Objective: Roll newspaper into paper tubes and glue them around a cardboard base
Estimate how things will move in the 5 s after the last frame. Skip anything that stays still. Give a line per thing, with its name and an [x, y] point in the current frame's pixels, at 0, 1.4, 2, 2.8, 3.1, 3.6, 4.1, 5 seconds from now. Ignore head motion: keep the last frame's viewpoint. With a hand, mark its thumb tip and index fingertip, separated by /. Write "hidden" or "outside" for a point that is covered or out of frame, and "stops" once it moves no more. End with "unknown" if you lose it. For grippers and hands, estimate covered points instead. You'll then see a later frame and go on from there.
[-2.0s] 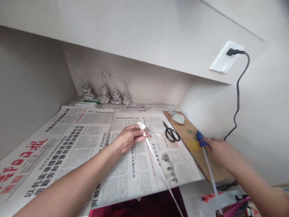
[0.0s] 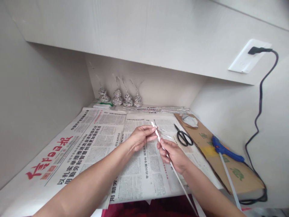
long white rolled paper tube: [172, 166] [169, 166] [170, 168] [172, 168] [174, 167] [171, 169] [172, 169] [174, 175]
left hand: [156, 129]/[157, 128] [153, 128]/[153, 124] [154, 128]/[154, 124] [156, 130]/[158, 129] [156, 129]/[157, 129] [156, 130]/[157, 129] [157, 131]/[158, 130] [159, 132]/[162, 132]
right hand: [161, 139]/[160, 148] [159, 141]/[156, 149] [157, 144]/[158, 149] [161, 139]/[160, 149] [160, 142]/[157, 149] [160, 143]/[157, 150] [163, 143]/[161, 152] [165, 147]/[160, 154]

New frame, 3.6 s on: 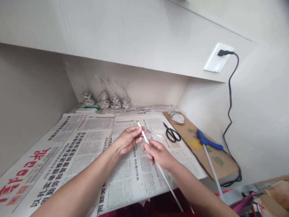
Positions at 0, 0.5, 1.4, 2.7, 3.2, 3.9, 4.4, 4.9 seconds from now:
long white rolled paper tube: [159, 166] [160, 166] [162, 172] [158, 160] [155, 153] [155, 154] [157, 158] [156, 160]
left hand: [143, 129]/[145, 128] [144, 130]/[146, 129] [146, 132]/[149, 131] [152, 136]/[152, 140] [152, 139]/[150, 141] [147, 135]/[147, 137] [147, 137]/[148, 139] [150, 140]/[149, 143]
right hand: [147, 143]/[145, 150] [151, 141]/[149, 151] [153, 145]/[148, 154] [157, 148]/[154, 159] [152, 149]/[151, 156] [153, 146]/[154, 158] [153, 147]/[152, 157] [150, 145]/[147, 154]

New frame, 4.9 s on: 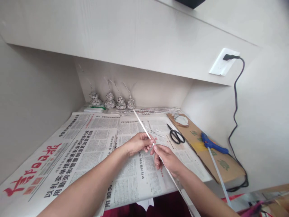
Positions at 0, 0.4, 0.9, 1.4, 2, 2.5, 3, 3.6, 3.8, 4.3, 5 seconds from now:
left hand: [156, 141]/[155, 143] [154, 136]/[152, 138] [155, 136]/[152, 138] [154, 136]/[152, 137] [154, 137]/[153, 138] [154, 137]/[153, 139] [154, 137]/[153, 139] [153, 136]/[154, 138] [153, 136]/[154, 139] [153, 136]/[153, 138] [152, 134]/[152, 136]

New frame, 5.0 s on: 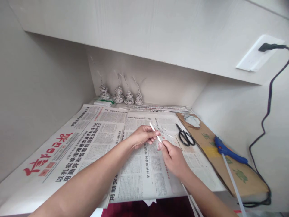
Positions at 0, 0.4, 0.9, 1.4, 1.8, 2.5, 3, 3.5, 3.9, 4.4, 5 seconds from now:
long white rolled paper tube: [173, 166] [171, 166] [170, 165] [172, 165] [175, 167] [170, 164] [171, 161] [170, 162] [171, 164] [173, 163] [198, 160]
left hand: [161, 133]/[160, 135] [161, 134]/[160, 136] [161, 134]/[160, 135] [161, 133]/[160, 134] [159, 130]/[160, 132] [159, 130]/[158, 133] [159, 130]/[157, 132] [158, 130]/[156, 132] [158, 128]/[155, 130] [145, 116]/[144, 120] [145, 120]/[146, 122]
right hand: [161, 144]/[161, 151] [160, 145]/[160, 148] [163, 141]/[161, 149] [163, 140]/[161, 149] [163, 140]/[165, 152] [160, 136]/[159, 143] [158, 137]/[157, 144] [158, 136]/[157, 144] [160, 137]/[162, 148] [176, 166]/[177, 180] [190, 134]/[192, 141]

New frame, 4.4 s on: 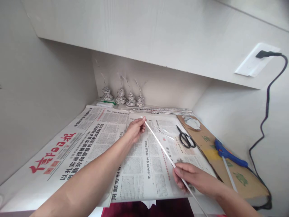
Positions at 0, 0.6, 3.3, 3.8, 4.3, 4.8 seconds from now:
long white rolled paper tube: [173, 165] [198, 162] hidden hidden hidden hidden
bunch of short thin whitish sticks: [166, 134] [166, 134] [182, 120] [176, 120] [178, 122] [181, 125]
right hand: [176, 167]/[177, 181] [191, 136]/[192, 143] [181, 124]/[180, 124] [176, 123]/[177, 122] [178, 126]/[179, 125] [182, 136]/[184, 134]

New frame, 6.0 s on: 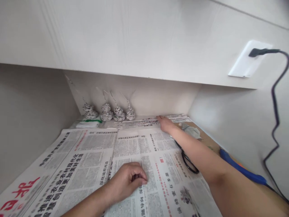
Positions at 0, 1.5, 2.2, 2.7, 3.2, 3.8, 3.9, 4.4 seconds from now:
bundle of rolled newspaper tubes: [151, 121] [157, 116] [152, 119] [150, 122] [148, 122] [149, 121] [147, 121] [151, 121]
right hand: [163, 125]/[157, 118] [162, 116]/[157, 115] [156, 121]/[156, 117] [153, 124]/[151, 124] [145, 119]/[145, 120] [145, 121]/[146, 120] [148, 120]/[145, 118] [154, 118]/[151, 118]

